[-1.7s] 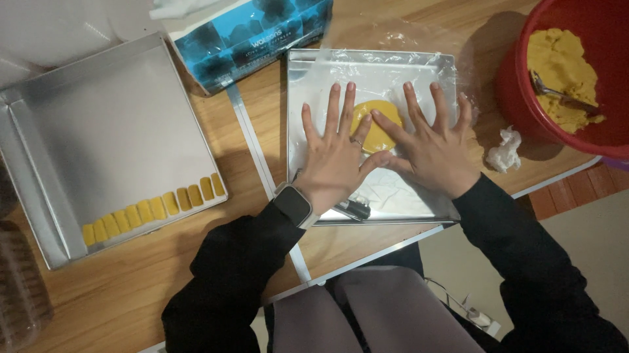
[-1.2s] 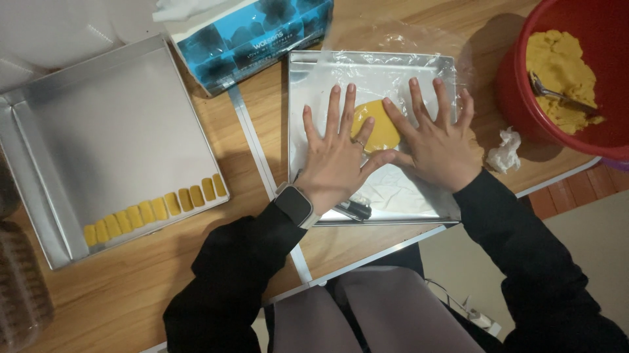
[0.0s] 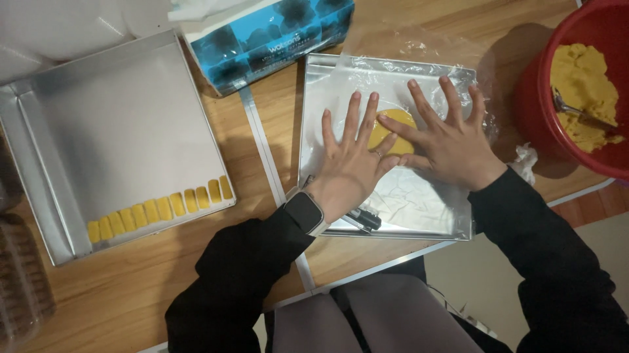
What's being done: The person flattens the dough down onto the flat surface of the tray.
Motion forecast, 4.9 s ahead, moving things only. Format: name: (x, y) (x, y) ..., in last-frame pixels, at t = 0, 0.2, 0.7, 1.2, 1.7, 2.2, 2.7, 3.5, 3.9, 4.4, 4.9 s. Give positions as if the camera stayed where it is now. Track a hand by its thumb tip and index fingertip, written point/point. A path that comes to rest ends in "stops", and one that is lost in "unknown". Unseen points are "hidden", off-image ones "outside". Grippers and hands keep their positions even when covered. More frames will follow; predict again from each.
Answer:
left hand: (398, 157)/(398, 131) (399, 155)/(401, 132) (407, 157)/(404, 124) (390, 143)/(397, 112) (382, 139)/(383, 110) (396, 137)/(382, 112) (400, 136)/(379, 109) (405, 169)/(386, 129) (402, 176)/(374, 130) (400, 175)/(372, 133) (372, 192)/(360, 155)
right hand: (392, 169)/(381, 113) (392, 163)/(383, 106) (392, 195)/(401, 130) (387, 208)/(403, 138) (389, 216)/(403, 145) (383, 194)/(387, 124) (384, 208)/(378, 141) (387, 206)/(377, 158) (390, 196)/(389, 135) (381, 184)/(398, 119) (380, 178)/(412, 116)

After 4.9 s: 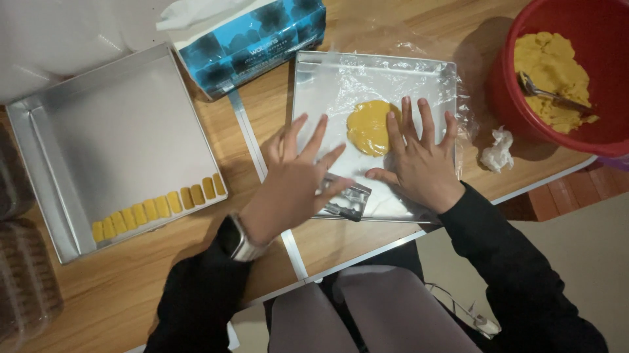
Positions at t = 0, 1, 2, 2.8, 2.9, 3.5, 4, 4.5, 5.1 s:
left hand: (352, 183)/(341, 152) (379, 152)/(377, 121) (372, 126)/(364, 114) (368, 124)/(365, 117) (368, 123)/(364, 117) (368, 121)/(369, 105) stops
right hand: (364, 173)/(391, 113) (364, 171)/(378, 113) (364, 179)/(368, 113) (370, 195)/(353, 143) (372, 196)/(354, 146) (375, 167)/(383, 105) (369, 189)/(360, 125) (374, 184)/(350, 150) (369, 187)/(357, 128)

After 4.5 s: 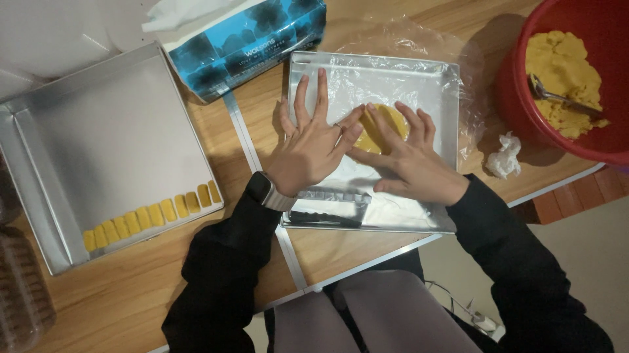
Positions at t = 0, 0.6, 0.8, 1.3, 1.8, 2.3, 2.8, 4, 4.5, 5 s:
right hand: (370, 189)/(346, 153) (365, 192)/(354, 131) (366, 193)/(347, 146) (380, 173)/(378, 116) (370, 194)/(356, 139) (366, 180)/(363, 123) (368, 181)/(389, 116) (372, 173)/(385, 113) (373, 185)/(362, 129) (376, 156)/(376, 104)

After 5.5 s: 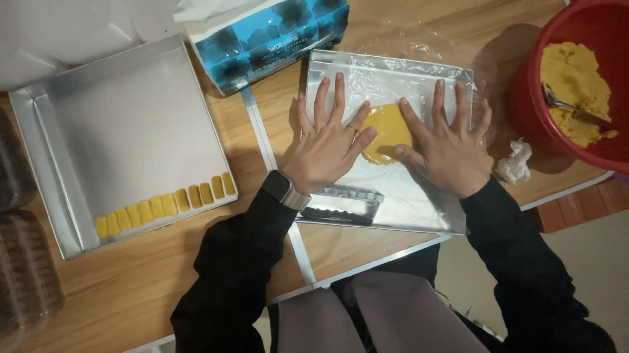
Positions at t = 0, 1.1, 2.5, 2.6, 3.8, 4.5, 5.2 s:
left hand: (375, 131)/(373, 99) (375, 131)/(368, 93) (405, 148)/(398, 115) (400, 143)/(392, 113) (385, 149)/(377, 119) stops
right hand: (393, 150)/(402, 98) (385, 150)/(383, 102) (387, 176)/(402, 116) (387, 176)/(402, 116) (387, 189)/(392, 132) (386, 169)/(395, 108) (384, 203)/(368, 145)

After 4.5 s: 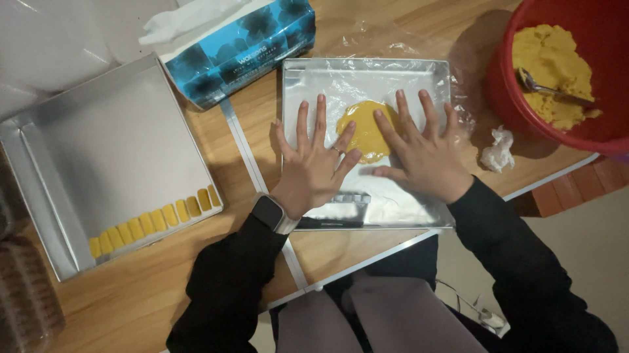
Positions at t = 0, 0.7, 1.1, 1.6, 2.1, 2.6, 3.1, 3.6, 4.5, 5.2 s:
left hand: (361, 151)/(355, 123) (360, 152)/(353, 126) (360, 151)/(354, 126) (359, 151)/(353, 125) (358, 148)/(346, 112) (354, 145)/(333, 102) (352, 144)/(331, 100) (372, 157)/(378, 127) (366, 151)/(356, 124) (369, 155)/(363, 130)
right hand: (369, 173)/(374, 111) (370, 206)/(351, 150) (372, 187)/(354, 139) (367, 202)/(355, 135) (375, 200)/(350, 155) (358, 181)/(355, 117) (359, 203)/(337, 146) (375, 152)/(382, 102) (374, 152)/(381, 103) (372, 150)/(367, 106)

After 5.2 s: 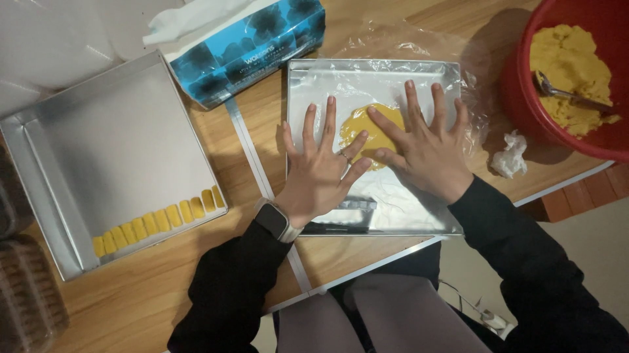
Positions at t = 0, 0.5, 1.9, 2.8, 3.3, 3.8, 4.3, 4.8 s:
right hand: (374, 157)/(370, 111) (368, 187)/(363, 130) (375, 187)/(368, 134) (381, 189)/(391, 127) (382, 202)/(386, 144) (382, 208)/(391, 148) (386, 214)/(376, 166) (371, 213)/(354, 168)

